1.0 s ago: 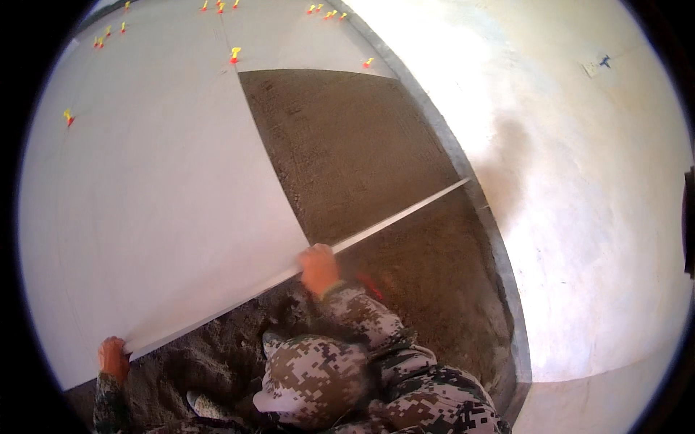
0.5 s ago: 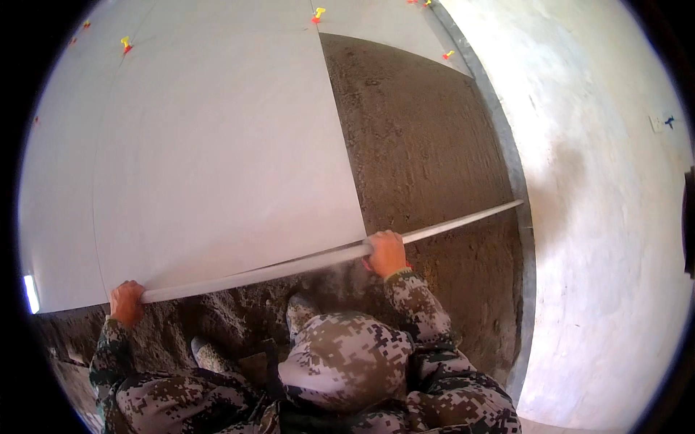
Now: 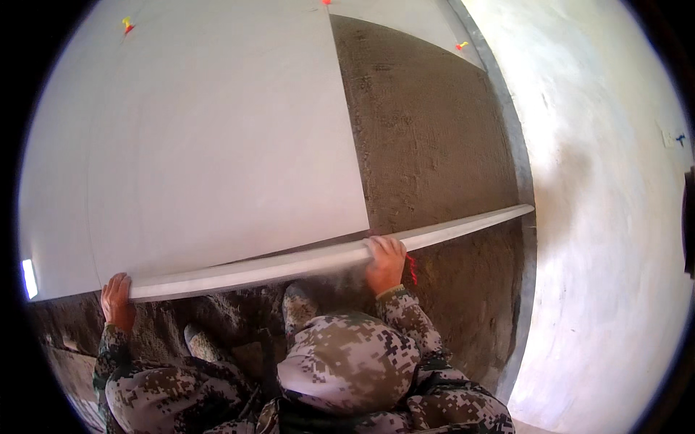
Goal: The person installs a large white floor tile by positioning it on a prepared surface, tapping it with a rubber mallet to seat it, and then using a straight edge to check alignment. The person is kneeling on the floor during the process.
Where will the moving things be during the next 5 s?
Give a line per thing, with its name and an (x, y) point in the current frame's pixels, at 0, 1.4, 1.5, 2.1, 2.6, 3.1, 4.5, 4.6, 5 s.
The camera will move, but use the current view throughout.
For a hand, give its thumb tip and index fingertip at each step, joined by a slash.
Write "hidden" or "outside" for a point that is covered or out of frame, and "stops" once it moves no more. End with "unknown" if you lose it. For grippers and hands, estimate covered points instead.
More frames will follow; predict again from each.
long aluminum straightedge: (342, 256) (333, 251) (338, 250) (346, 246) (351, 247) (353, 289) (361, 313) (370, 321) (374, 297)
left hand: (125, 294)/(124, 279) (122, 299)/(122, 288) (123, 297)/(122, 287) (121, 294)/(122, 287) (124, 290)/(127, 283) (132, 293)/(131, 286) (132, 274)/(132, 267) (136, 264)/(134, 260) (135, 187)/(135, 186)
right hand: (375, 259)/(369, 242) (368, 252)/(363, 234) (369, 251)/(364, 233) (369, 249)/(365, 232) (369, 244)/(367, 236) (374, 285)/(371, 281) (371, 310)/(370, 305) (374, 320)/(373, 314) (406, 308)/(406, 298)

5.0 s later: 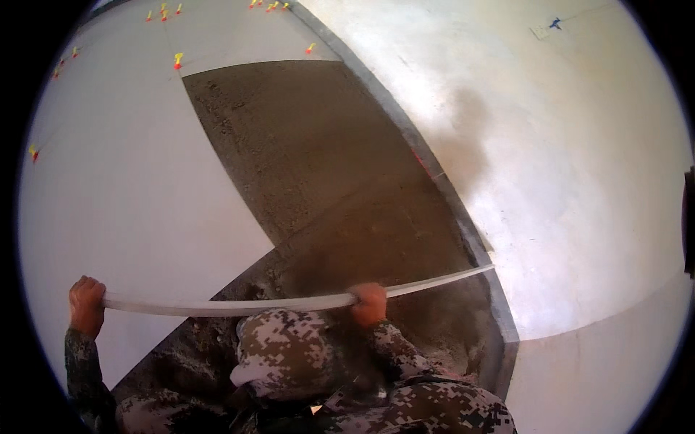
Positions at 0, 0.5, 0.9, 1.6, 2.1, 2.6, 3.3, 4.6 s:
long aluminum straightedge: (315, 303) (349, 305) (316, 382) (518, 277) (657, 301) (609, 286) (574, 271) hidden
right hand: (356, 300)/(350, 292) (397, 302)/(392, 289) (378, 357)/(374, 341) (575, 345)/(586, 319) (640, 313)/(641, 311) (605, 287)/(603, 292) (555, 294)/(555, 297) (484, 351)/(477, 350)

